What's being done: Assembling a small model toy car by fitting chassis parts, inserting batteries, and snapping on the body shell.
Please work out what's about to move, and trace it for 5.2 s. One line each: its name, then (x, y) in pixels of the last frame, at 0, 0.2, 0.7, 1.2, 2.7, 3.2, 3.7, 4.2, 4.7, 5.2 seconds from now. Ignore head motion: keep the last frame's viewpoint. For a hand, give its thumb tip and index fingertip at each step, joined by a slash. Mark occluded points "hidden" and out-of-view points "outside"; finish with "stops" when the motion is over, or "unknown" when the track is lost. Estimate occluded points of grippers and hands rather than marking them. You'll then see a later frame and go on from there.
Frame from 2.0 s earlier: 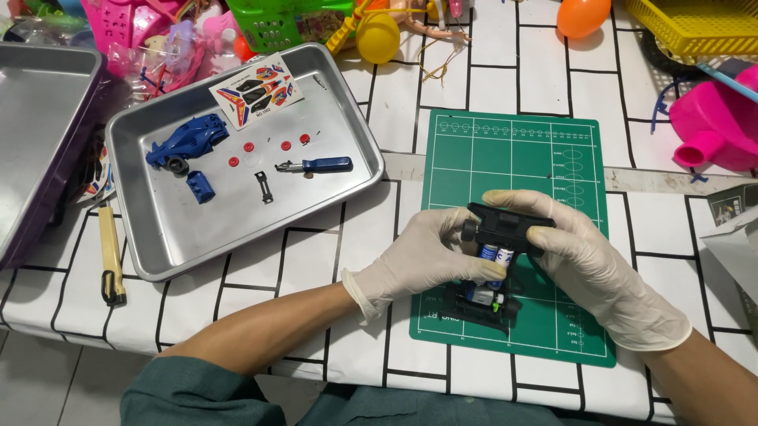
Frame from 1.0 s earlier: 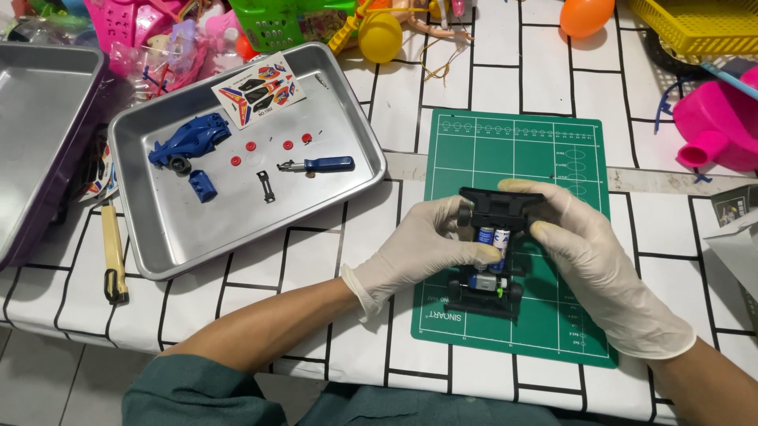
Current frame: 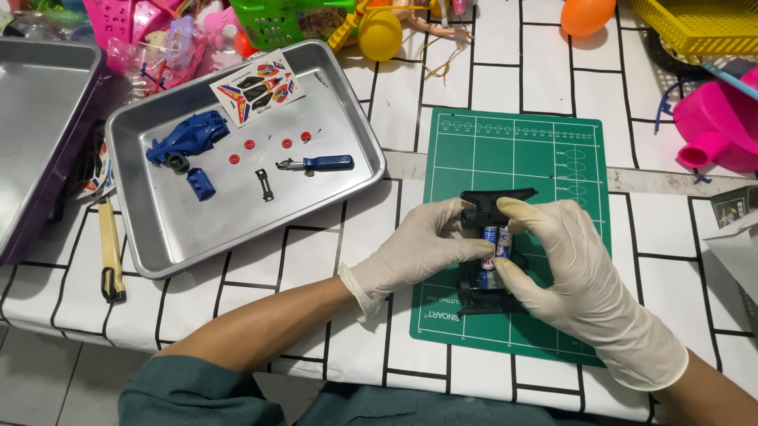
black toy car chassis: (493, 251) (494, 251) (498, 253) (494, 253) (498, 256) (500, 260) (498, 271) stops
blue and white AA battery: (503, 243) (515, 244) (545, 240) hidden (563, 245) (563, 208) (563, 174) (361, 94) (461, 133) (322, 107)
blue and white AA battery: (489, 243) (489, 245) (490, 248) (490, 247) (505, 258) (590, 213) (578, 184) (384, 101) (480, 140) hidden
left hand: (492, 249)/(497, 221) (492, 248)/(497, 219) (486, 257)/(495, 230) (486, 253)/(497, 226) (487, 259)/(498, 220) (485, 261)/(484, 204) (483, 273)/(473, 205) (477, 273)/(473, 201) (480, 263)/(472, 198) (475, 263)/(477, 206)
right hand: (502, 257)/(504, 206) (507, 249)/(513, 216) (554, 231)/(556, 197) (493, 259)/(498, 217) (513, 252)/(520, 236) (587, 182)/(564, 179) (573, 208)/(565, 133) (373, 111)/(352, 70) (467, 149)/(440, 113) (336, 124)/(299, 109)

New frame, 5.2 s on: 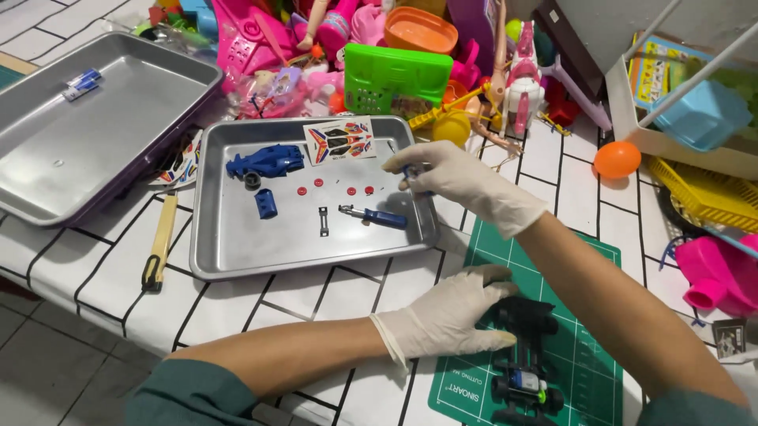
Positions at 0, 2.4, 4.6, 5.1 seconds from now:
blue and white AA battery: (409, 173) (383, 156) stops
tiny black plastic latch: (349, 207) (346, 204) (324, 209) (324, 209)
left hand: (512, 340)/(517, 288) (335, 208)/(344, 203) (273, 180)/(266, 147) (261, 174)/(264, 140)
right hand: (413, 189)/(382, 168) (636, 352)/(630, 317) unknown

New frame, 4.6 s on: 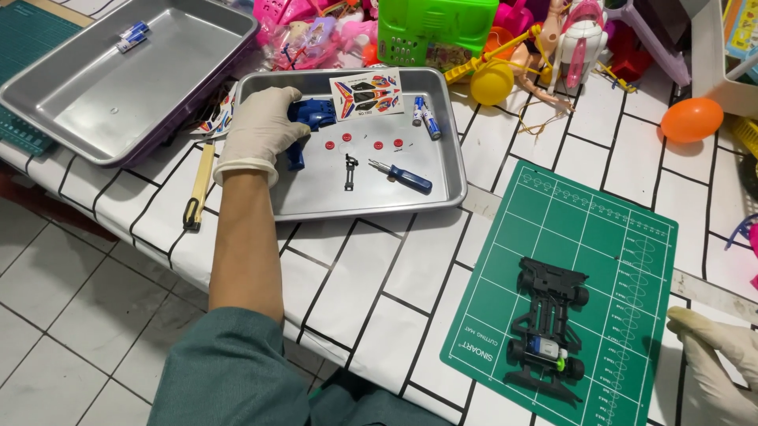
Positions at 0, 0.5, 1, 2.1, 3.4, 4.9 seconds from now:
blue car body shell: (303, 115) (303, 108) (442, 139) (564, 284) (547, 306) (560, 322)
left hand: (306, 131)/(301, 97) (295, 124)/(299, 89) (438, 164)/(456, 104) (542, 299)/(579, 238) (541, 270)/(560, 248) (523, 375)/(556, 259)

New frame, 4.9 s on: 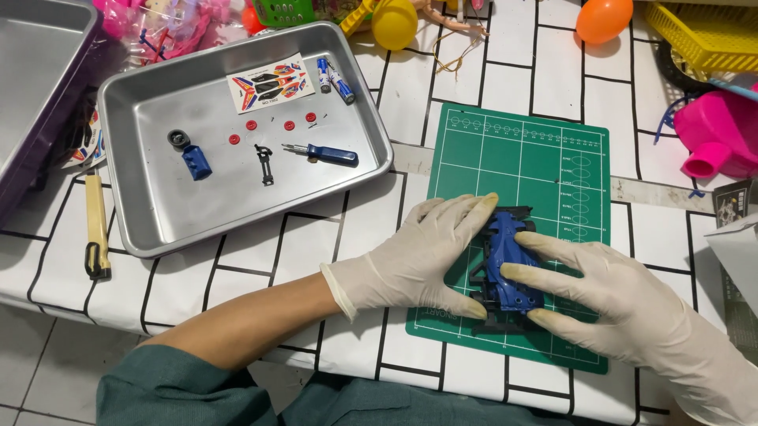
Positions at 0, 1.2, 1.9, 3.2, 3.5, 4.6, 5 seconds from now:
small blue rear wing piece: (197, 162) (197, 162) (197, 162) (197, 162) (198, 169) (520, 279) (521, 297)
left hand: (486, 322)/(494, 198) (492, 318)/(498, 200) (498, 311)/(497, 203) (210, 144)/(192, 129) (205, 159)/(196, 142) (489, 281)/(517, 262) (501, 306)/(526, 283)
right hand: (535, 314)/(508, 271) (521, 312)/(505, 262) (520, 304)/(502, 257) (527, 311)/(507, 253) (524, 310)/(504, 251) (552, 293)/(540, 265) (545, 318)/(531, 291)

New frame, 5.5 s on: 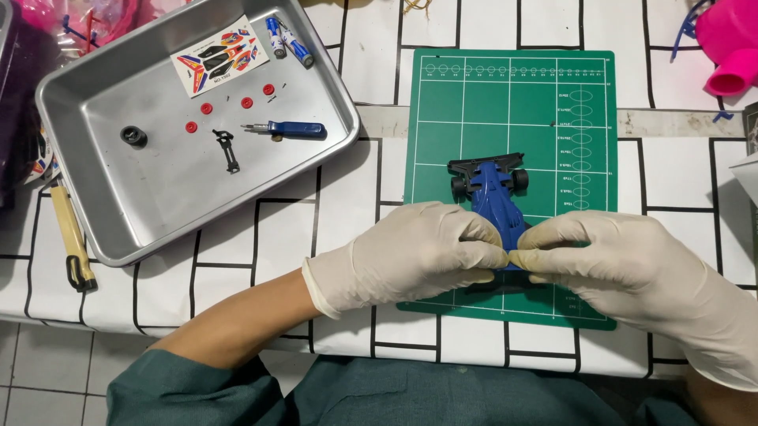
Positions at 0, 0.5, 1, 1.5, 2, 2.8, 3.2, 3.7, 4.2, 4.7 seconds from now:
left hand: (490, 266)/(510, 259) (491, 271)/(504, 261) (498, 274)/(501, 264) (501, 272)/(492, 259) (493, 260)/(495, 258) (494, 259)/(497, 255) (505, 275)/(497, 259) (503, 283)/(507, 253) (500, 271)/(505, 250) (498, 270)/(507, 248)
right hand: (534, 272)/(516, 259) (549, 276)/(517, 260) (540, 284)/(517, 263) (552, 264)/(517, 261) (552, 264)/(517, 258) (548, 258)/(518, 256) (533, 280)/(518, 260) (526, 274)/(515, 251) (523, 270)/(516, 257) (520, 265)/(513, 251)

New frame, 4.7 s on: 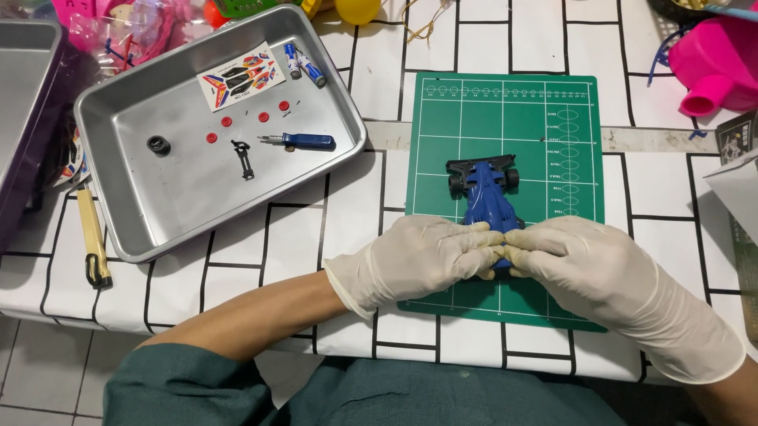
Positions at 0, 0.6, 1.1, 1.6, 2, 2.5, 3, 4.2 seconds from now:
left hand: (493, 271)/(500, 249) (481, 265)/(493, 248) (475, 262)/(495, 249) (478, 261)/(493, 251) (476, 256)/(494, 249) (480, 258)/(494, 242) (412, 152)/(420, 158) (235, 143)/(235, 133)
right hand: (513, 265)/(506, 250) (509, 269)/(506, 249) (506, 264)/(499, 251) (512, 260)/(499, 257) (512, 260)/(502, 256) (513, 275)/(504, 244) (553, 248)/(534, 219) (547, 236)/(534, 212)

